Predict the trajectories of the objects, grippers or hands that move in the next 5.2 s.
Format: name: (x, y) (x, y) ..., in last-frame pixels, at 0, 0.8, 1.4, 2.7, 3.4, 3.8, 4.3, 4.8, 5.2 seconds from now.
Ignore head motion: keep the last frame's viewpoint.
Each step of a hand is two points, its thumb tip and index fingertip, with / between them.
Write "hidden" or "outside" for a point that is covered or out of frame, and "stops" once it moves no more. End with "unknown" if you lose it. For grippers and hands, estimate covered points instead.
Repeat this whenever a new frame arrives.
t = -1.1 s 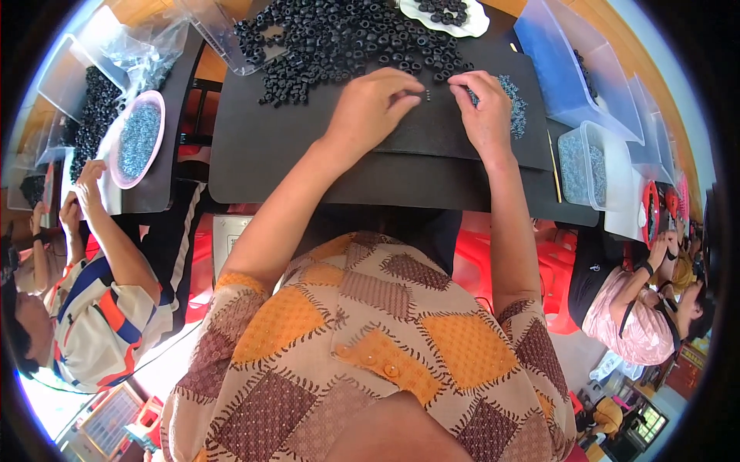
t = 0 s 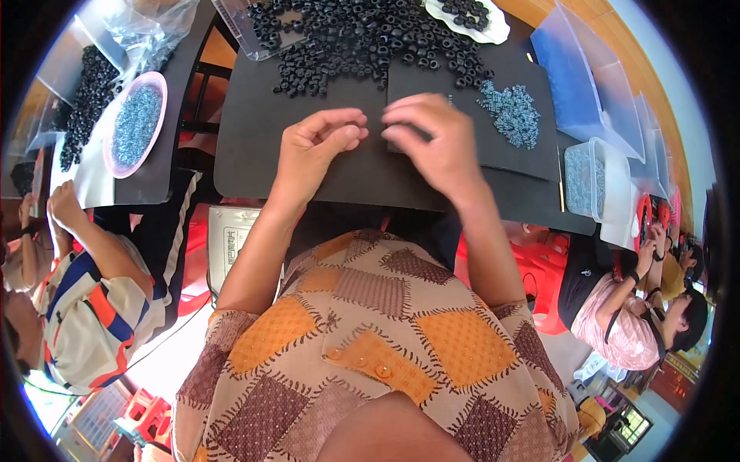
black plastic cord-lock housing: hidden (358, 118) (352, 125) (315, 128) (326, 136) (325, 136) (306, 140) (302, 138) (314, 142)
small blue metal spring: (450, 98) (424, 100) (366, 124) (318, 129) hidden hidden hidden hidden hidden
small black plastic plunger insert: hidden hidden hidden (383, 90) (342, 136) (337, 139) (315, 140) (309, 138) hidden
left hand: (353, 127)/(358, 110) (351, 131)/(351, 104) (348, 135)/(349, 108) (316, 139)/(313, 121) (329, 147)/(325, 126) (326, 147)/(324, 124) (304, 147)/(302, 130) (301, 145)/(299, 130) (310, 147)/(310, 132)
right hand: (400, 122)/(403, 112) (428, 106)/(428, 97) (378, 122)/(373, 114) (377, 94)/(383, 88) (346, 142)/(347, 129) (339, 146)/(343, 133) (316, 144)/(316, 130) (313, 142)/(312, 126) (324, 143)/(319, 129)

